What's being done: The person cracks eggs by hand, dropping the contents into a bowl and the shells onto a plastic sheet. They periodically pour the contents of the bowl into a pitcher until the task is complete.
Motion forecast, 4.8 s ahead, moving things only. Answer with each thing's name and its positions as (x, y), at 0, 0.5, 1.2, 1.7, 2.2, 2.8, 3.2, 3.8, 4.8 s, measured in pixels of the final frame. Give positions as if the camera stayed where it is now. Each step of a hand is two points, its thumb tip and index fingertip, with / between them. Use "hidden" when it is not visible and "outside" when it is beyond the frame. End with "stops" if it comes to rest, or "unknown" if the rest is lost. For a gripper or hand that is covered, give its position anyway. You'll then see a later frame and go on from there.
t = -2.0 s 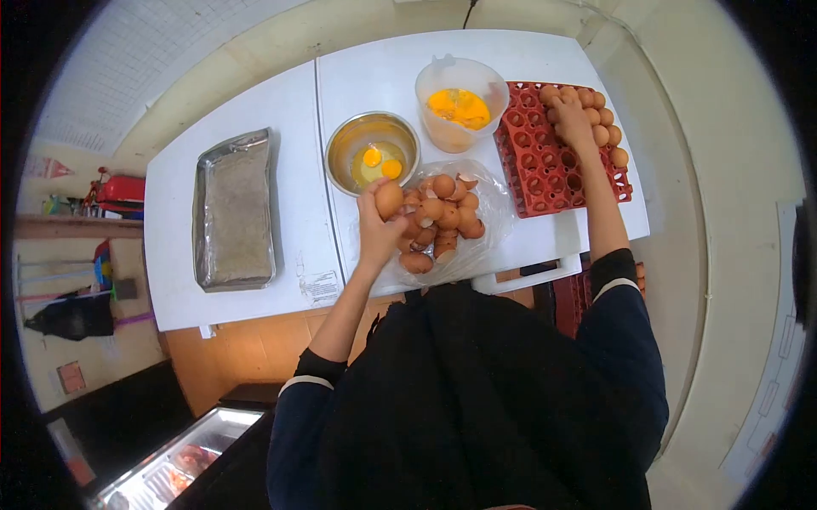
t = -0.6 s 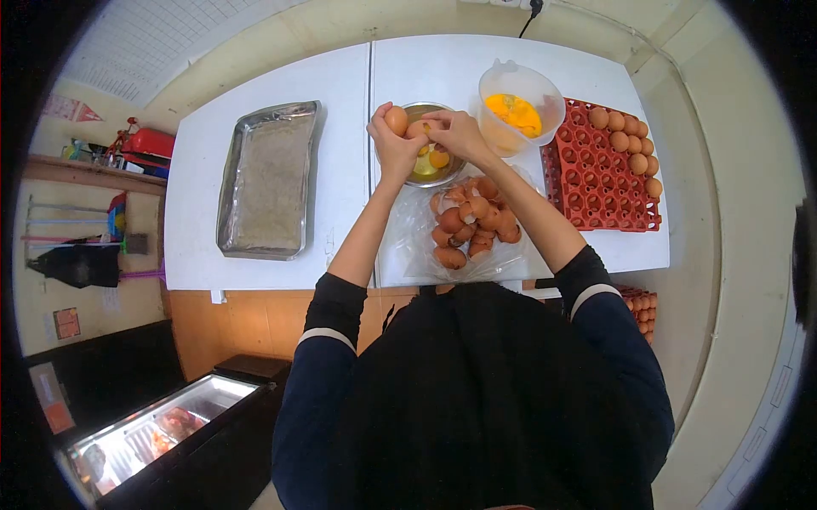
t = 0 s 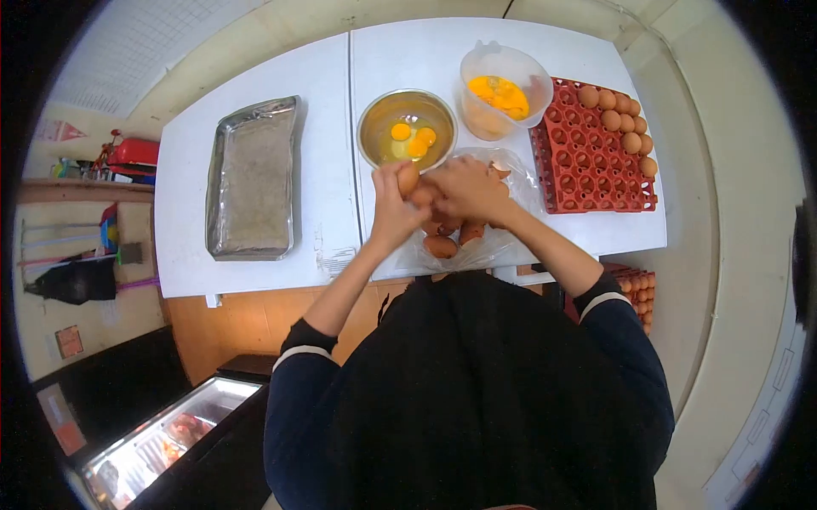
brown egg: (407, 178) (402, 207) (396, 122) (387, 106) (397, 108) (417, 110) (488, 183) (445, 142) (384, 112)
brown egg: (611, 120) (609, 119) (416, 106) (424, 117) (420, 106) hidden hidden hidden hidden
brown egg: (588, 96) (588, 96) (588, 96) (588, 96) (588, 96) (588, 96) (588, 96) (590, 95) (417, 115)
left hand: (423, 202)/(407, 162) (421, 232)/(404, 192) (372, 101)/(404, 103) (397, 109)/(382, 88) (403, 122)/(390, 98) (409, 137)/(404, 101) (485, 193)/(489, 164) (456, 138)/(450, 127) (393, 112)/(383, 100)
right hand: (443, 204)/(426, 181) (617, 124)/(613, 109) (410, 119)/(425, 89) (422, 99)/(412, 110) (406, 118)/(410, 99) (426, 123)/(429, 102) (494, 193)/(503, 183) (595, 86)/(596, 78) (420, 95)/(411, 102)

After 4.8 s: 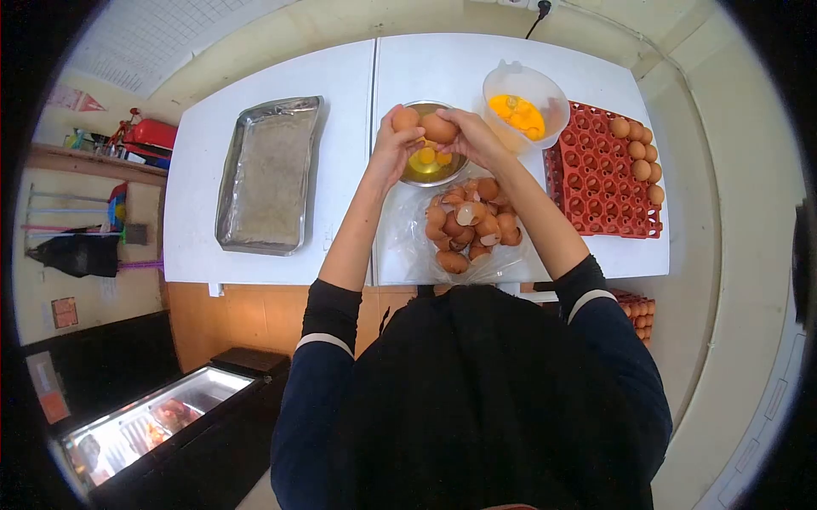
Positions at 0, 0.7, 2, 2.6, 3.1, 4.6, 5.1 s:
brown egg: (406, 121) (422, 130) (496, 197) (467, 157) (433, 135) (421, 136) (511, 206)
brown egg: (619, 127) (619, 127) (619, 127) (618, 124) (452, 116) (453, 143) hidden
left hand: (415, 122)/(406, 109) (425, 136)/(420, 117) (495, 211)/(498, 181) (472, 156)/(466, 139) (408, 110)/(437, 115) (418, 151)/(422, 119) (514, 213)/(516, 193)
right hand: (443, 108)/(434, 114) (428, 141)/(429, 124) (514, 195)/(518, 182) (616, 125)/(612, 121) (450, 122)/(468, 97) (449, 147)/(446, 129) (514, 223)/(529, 208)

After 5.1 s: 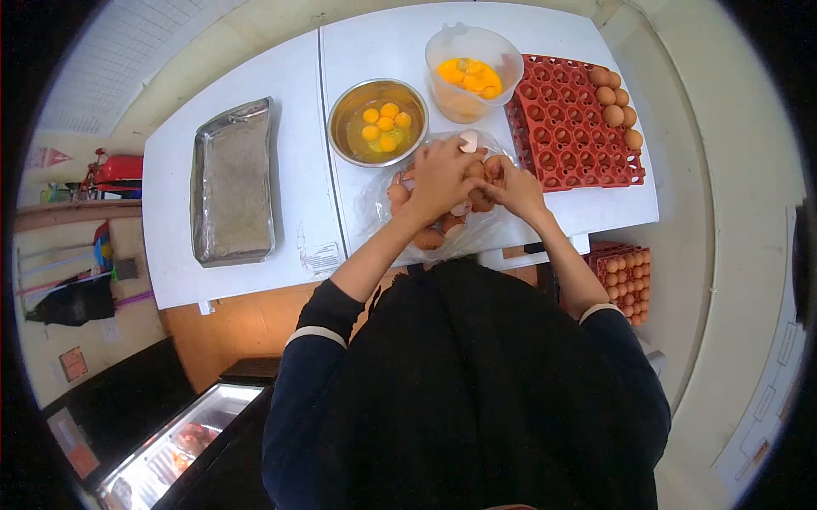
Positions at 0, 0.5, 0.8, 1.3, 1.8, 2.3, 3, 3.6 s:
steel bowl: (378, 122) (376, 122) (360, 73) (428, 10) (473, 11) (362, 53) (374, 120) (374, 120)
brown egg: (474, 171) (507, 189) (521, 198) (525, 202) (524, 199) (495, 174) (554, 118) hidden
left hand: (478, 178)/(477, 157) (341, 141)/(347, 145) (315, 97)/(322, 102) (382, 21)/outside (419, 39)/outside (339, 91)/(339, 81) (299, 209)/(303, 200) (210, 350)/(215, 343)
right hand: (481, 188)/(496, 170) (491, 178)/(508, 168) (505, 189)/(518, 183) (512, 190)/(523, 187) (511, 183)/(518, 185) (490, 177)/(485, 158) (545, 119)/(560, 110) (295, 76)/(327, 55)

